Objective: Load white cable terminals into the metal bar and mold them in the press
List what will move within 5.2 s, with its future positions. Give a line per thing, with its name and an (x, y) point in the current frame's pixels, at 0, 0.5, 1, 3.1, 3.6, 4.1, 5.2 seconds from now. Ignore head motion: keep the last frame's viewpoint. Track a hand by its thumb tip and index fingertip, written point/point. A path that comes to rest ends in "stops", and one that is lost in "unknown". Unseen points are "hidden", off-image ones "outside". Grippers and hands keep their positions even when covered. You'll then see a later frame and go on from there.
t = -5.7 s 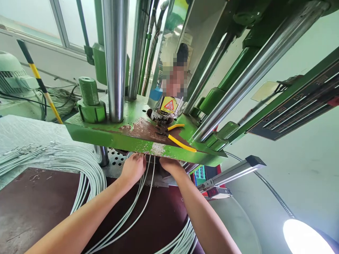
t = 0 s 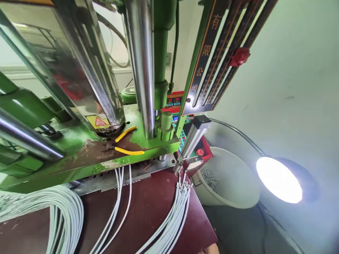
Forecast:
right hand: (190, 228)/(192, 219) (194, 244)/(189, 232) unknown

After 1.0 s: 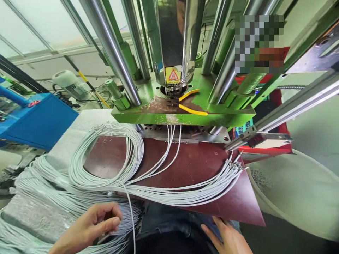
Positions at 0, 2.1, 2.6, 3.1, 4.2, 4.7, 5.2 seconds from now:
bunch of four white cables: hidden (242, 218) (233, 223) (216, 236) (212, 231) (214, 236) (219, 235)

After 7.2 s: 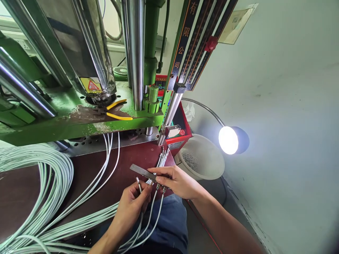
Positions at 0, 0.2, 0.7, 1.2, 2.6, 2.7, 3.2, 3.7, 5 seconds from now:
flat metal terminal bar: (150, 176) (149, 176) (154, 172) (155, 172) (155, 175) (154, 176) (152, 177) (152, 167) (127, 162)
bunch of four white cables: (110, 158) (110, 158) (110, 158) (110, 158) (110, 158) (110, 158) (110, 158) (110, 158) (107, 168)
bunch of four white cables: (150, 213) (150, 213) (153, 209) (154, 209) (155, 211) (155, 211) (155, 212) (155, 201) (143, 187)
left hand: (154, 186)/(147, 198) (152, 185)/(147, 196) (145, 180)/(149, 182) (149, 182)/(150, 184) (152, 186)/(148, 198) (153, 187)/(149, 199) (152, 186)/(150, 194) (145, 188)/(146, 194) (112, 136)/(114, 139)
right hand: (156, 180)/(146, 172) (155, 181)/(145, 173) (160, 177)/(150, 170) (161, 176)/(152, 169) (161, 178)/(151, 173) (161, 179)/(150, 173) (160, 180)/(148, 173) (160, 170)/(149, 166) (136, 163)/(132, 162)

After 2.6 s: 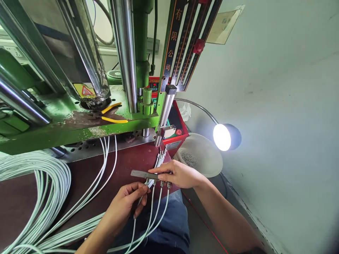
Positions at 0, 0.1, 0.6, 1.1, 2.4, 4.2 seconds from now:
flat metal terminal bar: (151, 176) (151, 177) (149, 177) (149, 168) (126, 164) (128, 161)
bunch of four white cables: (107, 162) (107, 162) (107, 162) (107, 162) (104, 172) (105, 167)
bunch of four white cables: (154, 211) (154, 212) (153, 212) (153, 201) (141, 188) (139, 179)
left hand: (150, 187)/(146, 199) (151, 188)/(147, 200) (149, 186)/(148, 194) (142, 189)/(145, 195) (108, 140)/(111, 143) (107, 167)/(116, 169)
right hand: (159, 179)/(148, 174) (158, 179)/(148, 174) (157, 180)/(146, 175) (157, 171)/(146, 167) (134, 165)/(130, 165) (126, 129)/(124, 138)

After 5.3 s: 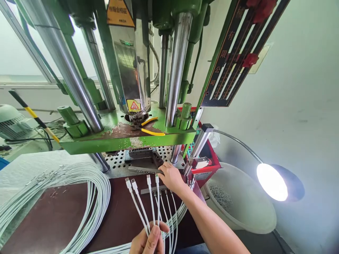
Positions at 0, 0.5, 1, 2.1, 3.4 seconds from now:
bunch of four white cables: (167, 214) (167, 214) (167, 214) (167, 214) (171, 224)
right hand: (158, 175)/(158, 173) (157, 176)/(158, 173) (158, 176)/(159, 172) (157, 174)/(160, 171) (164, 192)/(160, 188)

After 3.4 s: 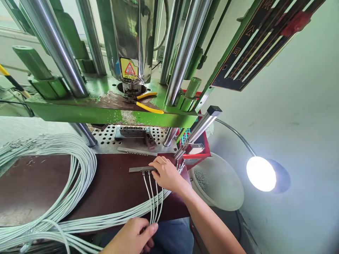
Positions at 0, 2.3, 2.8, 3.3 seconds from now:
bunch of four white cables: (156, 200) hidden (130, 144) hidden
right hand: (153, 172)/(150, 168) (150, 152)/(149, 144) (213, 152)/(210, 143) (214, 152)/(211, 146)

